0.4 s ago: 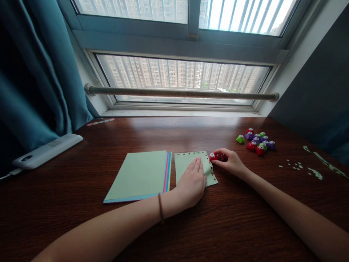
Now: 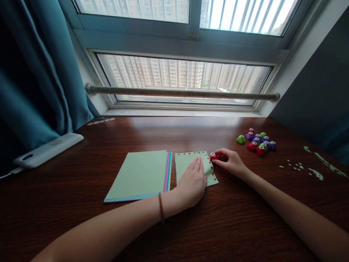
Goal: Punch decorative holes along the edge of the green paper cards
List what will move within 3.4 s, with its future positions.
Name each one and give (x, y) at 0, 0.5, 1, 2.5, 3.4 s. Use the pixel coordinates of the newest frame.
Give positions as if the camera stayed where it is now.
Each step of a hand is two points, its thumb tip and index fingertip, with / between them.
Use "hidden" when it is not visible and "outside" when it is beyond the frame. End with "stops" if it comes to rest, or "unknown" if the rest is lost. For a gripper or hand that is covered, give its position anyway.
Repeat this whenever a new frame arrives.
red craft hole punch: (214, 156) (212, 159) (210, 159) (213, 164) (221, 152)
left hand: (207, 176)/(204, 163) (207, 177)/(204, 162) (208, 179)/(205, 162) (207, 171)/(218, 163) (208, 173)/(206, 156)
right hand: (213, 161)/(213, 156) (213, 163)/(211, 157) (212, 163)/(209, 157) (214, 168)/(213, 168) (222, 153)/(222, 152)

